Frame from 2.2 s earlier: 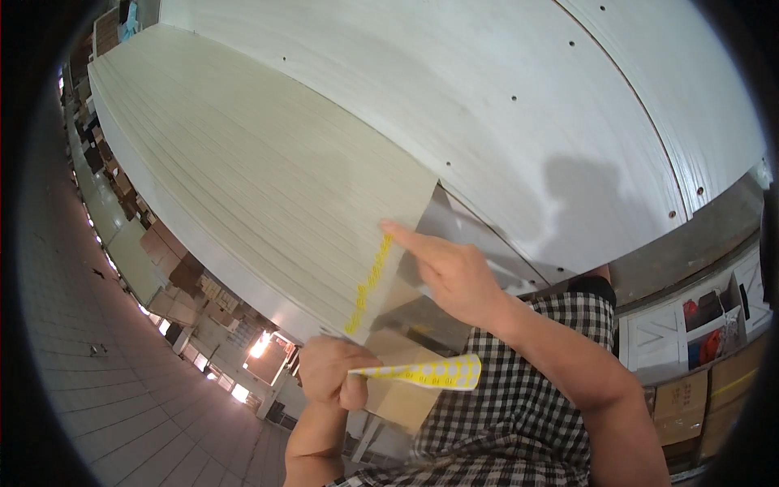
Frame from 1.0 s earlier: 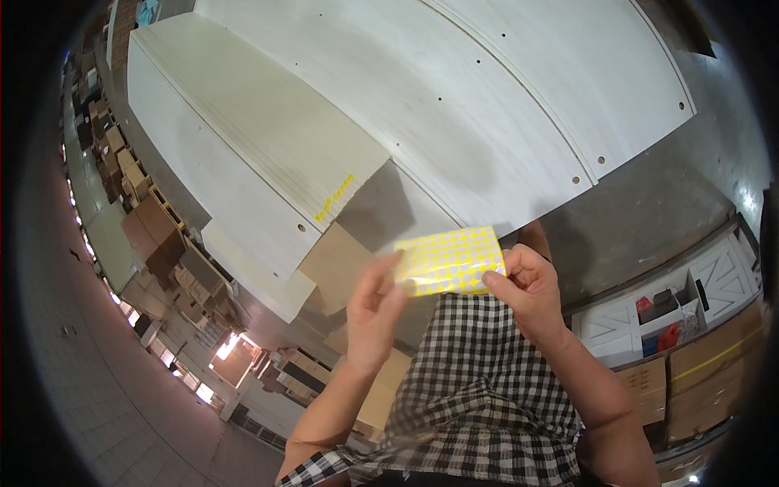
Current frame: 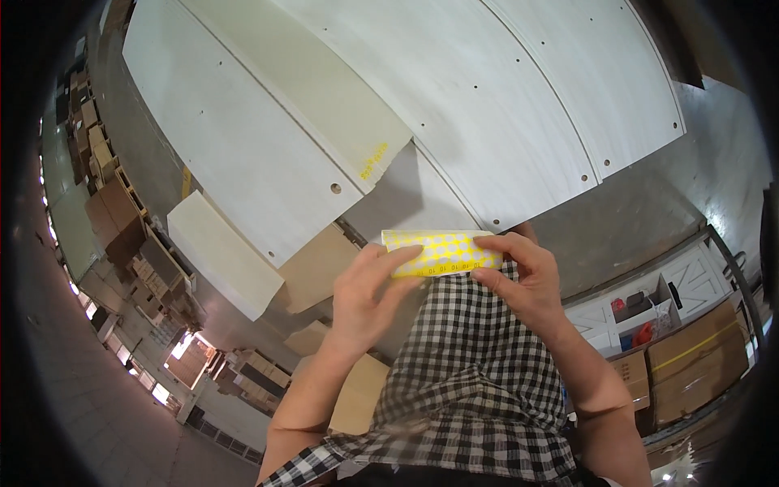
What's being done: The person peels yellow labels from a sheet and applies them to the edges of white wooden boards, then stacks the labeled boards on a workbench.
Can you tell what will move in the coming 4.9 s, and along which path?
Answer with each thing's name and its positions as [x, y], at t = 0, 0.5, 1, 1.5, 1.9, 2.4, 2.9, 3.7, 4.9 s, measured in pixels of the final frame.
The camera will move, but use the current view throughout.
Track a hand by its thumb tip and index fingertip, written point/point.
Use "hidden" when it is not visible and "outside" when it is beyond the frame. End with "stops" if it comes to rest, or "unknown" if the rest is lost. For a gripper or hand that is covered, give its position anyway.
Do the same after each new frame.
sheet of yellow labels: [441, 253] [449, 285] [501, 279] [498, 276] [477, 276] [463, 268] [454, 248] [435, 233] [396, 220]
small round yellow label: hidden hidden hidden hidden hidden hidden [482, 208] [471, 183] [382, 147]
left hand: [417, 281]/[416, 247] [414, 265]/[415, 260] [465, 246]/[462, 252] [470, 250]/[468, 254] [454, 248]/[452, 262] [436, 245]/[435, 244] [439, 232]/[436, 236] [422, 221]/[418, 223] [392, 221]/[381, 225]
right hand: [478, 274]/[480, 244] [492, 268]/[494, 258] [539, 256]/[549, 259] [538, 255]/[544, 255] [513, 251]/[518, 254] [500, 245]/[506, 245] [495, 221]/[488, 206] [481, 200]/[489, 195] [388, 149]/[388, 153]

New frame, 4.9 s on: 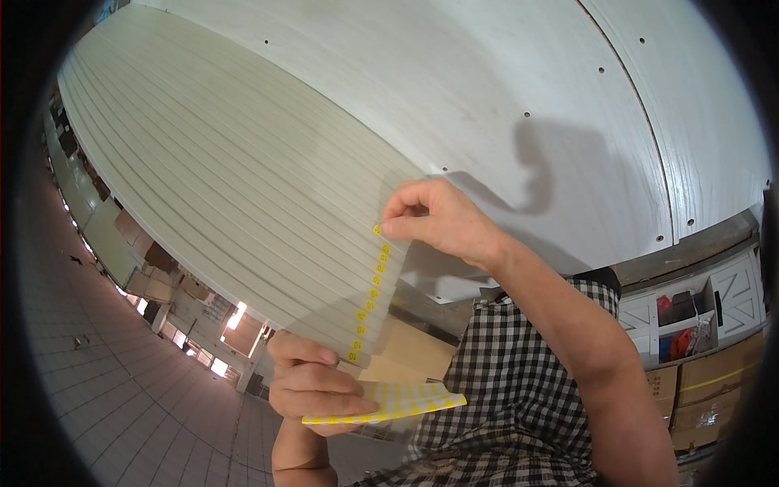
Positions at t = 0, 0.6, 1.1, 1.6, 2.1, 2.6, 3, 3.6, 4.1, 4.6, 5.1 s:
sheet of yellow labels: [389, 403] [389, 402] [387, 395] [370, 374] [384, 359] [390, 364] [391, 363] [379, 358] [376, 370] [399, 364] [399, 356]
small round yellow label: [377, 229] [375, 227] [366, 221] [358, 224] stops
left hand: [381, 422]/[374, 401] [380, 424]/[375, 402] [378, 411]/[369, 389] [370, 368]/[367, 361] [366, 361]/[368, 358] [365, 375]/[375, 374] [363, 374]/[376, 371] [363, 363]/[376, 363] [375, 370]/[383, 362] [370, 384]/[380, 373] [368, 376]/[379, 366]
right hand: [387, 230]/[390, 233] [384, 227]/[390, 230] [373, 223]/[399, 227] [421, 363]/[409, 354] [418, 324]/[424, 318] [373, 215]/[377, 220] [370, 216]/[377, 215] [420, 317]/[394, 305] [412, 348]/[422, 338] [379, 211]/[385, 218] [388, 209]/[386, 196]

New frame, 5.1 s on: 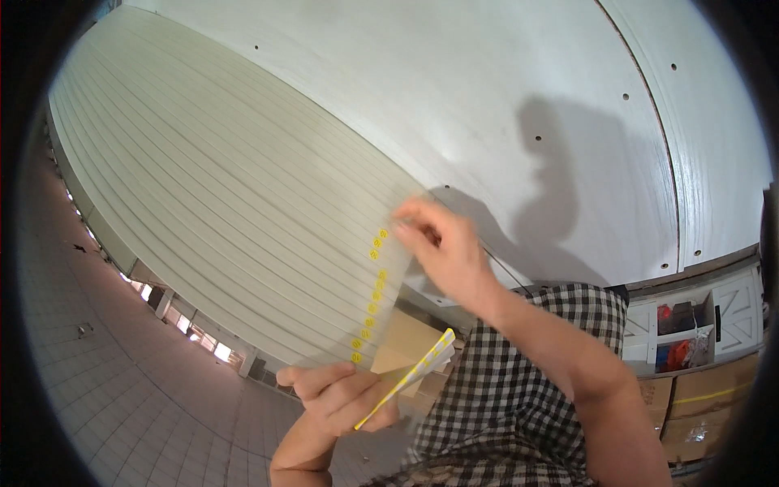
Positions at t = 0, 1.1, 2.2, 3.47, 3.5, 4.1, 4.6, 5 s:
sheet of yellow labels: [408, 377] [405, 372] [413, 366] [396, 373] [397, 372] [419, 362] stops
small round yellow label: hidden [409, 263] [389, 228] stops
right hand: [400, 231]/[399, 216] [424, 278]/[427, 277] [423, 245]/[395, 223] [427, 381]/[432, 374] [427, 382]/[433, 376] [406, 227]/[406, 230] [404, 222]/[407, 225] [399, 221]/[405, 227]

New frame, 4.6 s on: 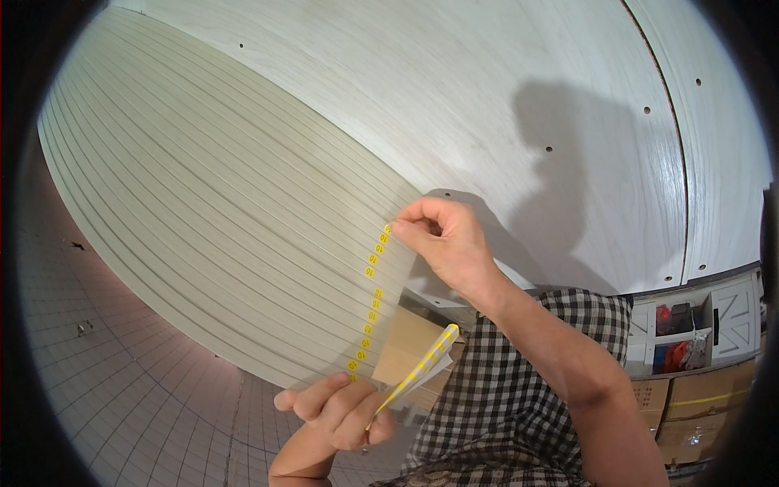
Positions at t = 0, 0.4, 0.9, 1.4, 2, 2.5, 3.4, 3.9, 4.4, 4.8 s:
sheet of yellow labels: [417, 373] [416, 371] [410, 361] [384, 378] [415, 361] [420, 365] [416, 359] [399, 361] [419, 363] [422, 366]
small round yellow label: hidden hidden hidden hidden hidden hidden hidden hidden [427, 226] [397, 212]
left hand: [378, 400]/[375, 401] [375, 398]/[373, 400] [375, 392]/[365, 392] [381, 391]/[365, 388] [373, 393]/[371, 390] [377, 396]/[369, 398] [369, 392]/[360, 389] [371, 389]/[368, 386] [371, 398]/[373, 391] [373, 401]/[365, 397]
right hand: [397, 227]/[400, 229] [392, 226]/[398, 231] [426, 255]/[402, 229] [414, 363]/[402, 350] [418, 280]/[421, 280] [400, 215]/[401, 218] [431, 241]/[400, 220] [406, 387]/[396, 382] [436, 229]/[440, 235] [406, 211]/[408, 216]

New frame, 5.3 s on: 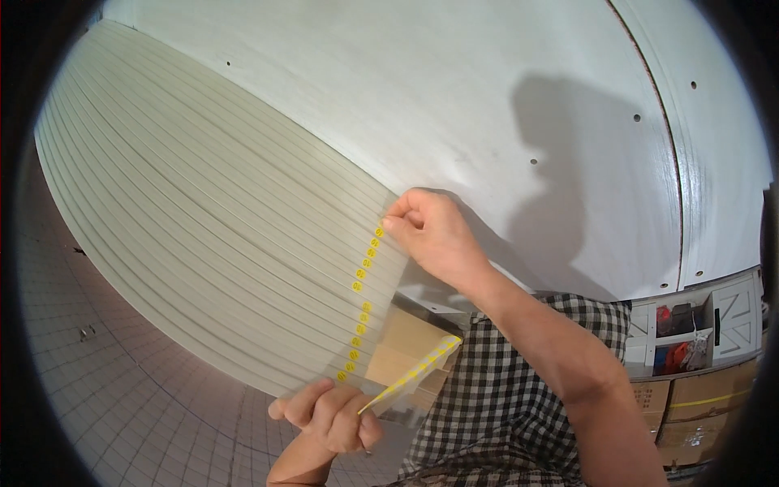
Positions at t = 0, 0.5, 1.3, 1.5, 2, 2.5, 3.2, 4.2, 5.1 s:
sheet of yellow labels: [411, 375] [405, 367] [389, 358] [396, 351] [404, 358] [412, 366] [417, 376] [417, 365] [399, 362]
small round yellow label: hidden hidden hidden hidden hidden [399, 211] [391, 218] [390, 218] [384, 206]
left hand: [363, 409]/[357, 404] [355, 401]/[350, 398] [366, 392]/[363, 382] [366, 396]/[363, 390] [371, 400]/[370, 387] [366, 403]/[357, 395] [368, 410]/[365, 406] [368, 402]/[359, 395] [356, 394]/[345, 390]
right hand: [390, 220]/[394, 221] [419, 260]/[388, 217] [391, 384]/[382, 382] [394, 393]/[382, 387] [405, 401]/[388, 400] [412, 215]/[416, 214] [401, 217]/[405, 218] [428, 248]/[404, 214] [403, 212]/[395, 200]

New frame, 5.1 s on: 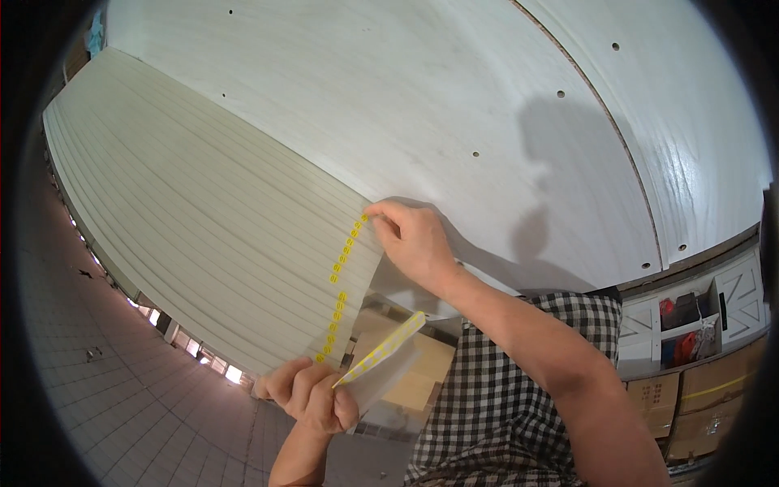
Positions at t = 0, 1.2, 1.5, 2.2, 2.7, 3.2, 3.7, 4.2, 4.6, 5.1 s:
sheet of yellow labels: [381, 357] [389, 367] [391, 369] [394, 373] stops
right hand: [381, 222]/[374, 212] [382, 230]/[378, 223] [383, 235]/[376, 224] [379, 230]/[382, 227] stops

